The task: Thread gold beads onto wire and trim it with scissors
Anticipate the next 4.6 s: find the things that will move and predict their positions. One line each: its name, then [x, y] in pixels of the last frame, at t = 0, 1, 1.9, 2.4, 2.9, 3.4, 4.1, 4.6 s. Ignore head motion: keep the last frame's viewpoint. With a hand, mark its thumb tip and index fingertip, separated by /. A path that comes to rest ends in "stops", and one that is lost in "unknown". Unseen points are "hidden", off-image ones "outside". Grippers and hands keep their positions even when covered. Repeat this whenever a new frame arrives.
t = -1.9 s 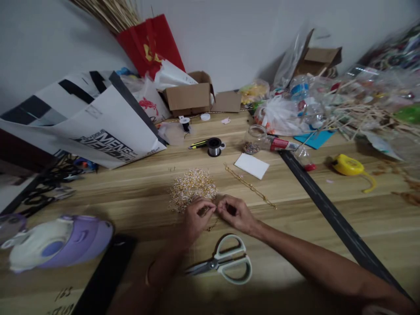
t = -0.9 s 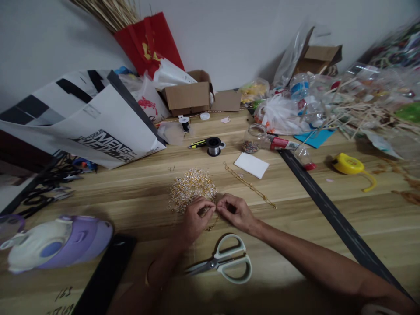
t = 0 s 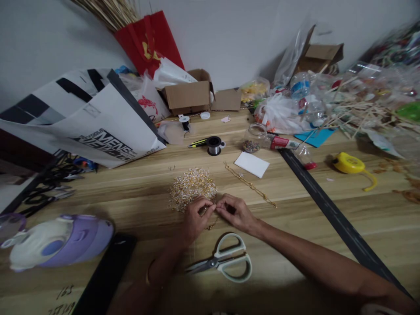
thin wire strung with gold beads: [212, 222] [213, 221] [213, 221] [219, 213] [216, 212] [213, 211] [210, 216] [212, 212]
left hand: [214, 205]/[214, 211] [219, 209]/[219, 211] [216, 203]/[216, 206] [220, 217]/[220, 216] [214, 212]/[215, 216] stops
right hand: [217, 209]/[218, 212] [221, 200]/[221, 207] [219, 207]/[221, 208] [222, 198]/[224, 200] [222, 196]/[224, 198] [223, 196]/[225, 198] [227, 191]/[228, 194] [229, 188]/[229, 191]

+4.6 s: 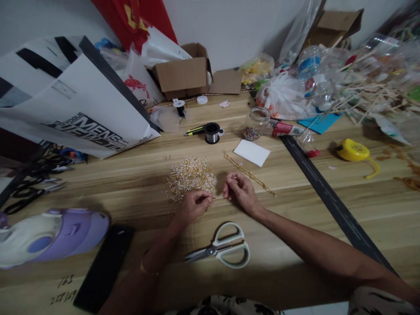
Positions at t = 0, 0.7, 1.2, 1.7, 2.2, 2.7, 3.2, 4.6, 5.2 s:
right hand: [228, 179]/[228, 181] [227, 180]/[227, 184] [218, 195]/[218, 199] [218, 194]/[218, 198] [223, 189]/[222, 192] stops

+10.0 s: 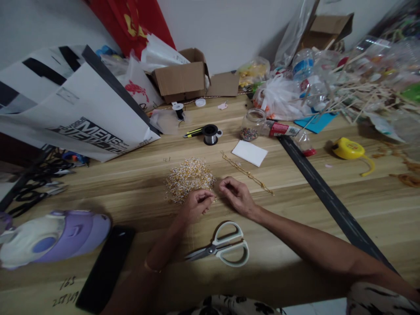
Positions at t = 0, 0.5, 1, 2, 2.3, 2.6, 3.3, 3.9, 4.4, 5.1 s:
left hand: [218, 199]/[215, 199] [215, 197]/[211, 202] [215, 200]/[211, 203] [217, 207]/[215, 206] [215, 202]/[213, 207] [219, 206]/[216, 206] [216, 204]/[213, 206] [216, 203]/[211, 207] [215, 202]/[210, 205] [212, 199]/[211, 200]
right hand: [221, 188]/[222, 192] [221, 186]/[222, 190] [218, 198]/[215, 199] [216, 193]/[218, 197] [215, 194]/[218, 198] [216, 195]/[218, 198] [217, 193]/[218, 196] [216, 199]/[214, 202] [214, 201]/[213, 205] [216, 198]/[216, 202]

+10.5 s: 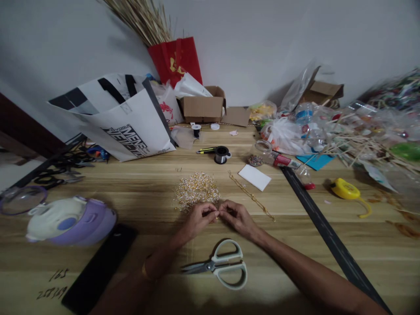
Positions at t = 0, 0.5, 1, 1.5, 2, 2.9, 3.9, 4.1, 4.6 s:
left hand: [221, 213]/[217, 217] [219, 210]/[215, 218] [216, 207]/[213, 215] [216, 206]/[213, 214] stops
right hand: [218, 212]/[220, 216] [220, 211]/[220, 217] [219, 213]/[218, 214] [220, 213]/[220, 217] [220, 218]/[217, 223] [219, 220]/[224, 222] [220, 217]/[217, 221] [223, 221]/[217, 221] [220, 219]/[219, 224]

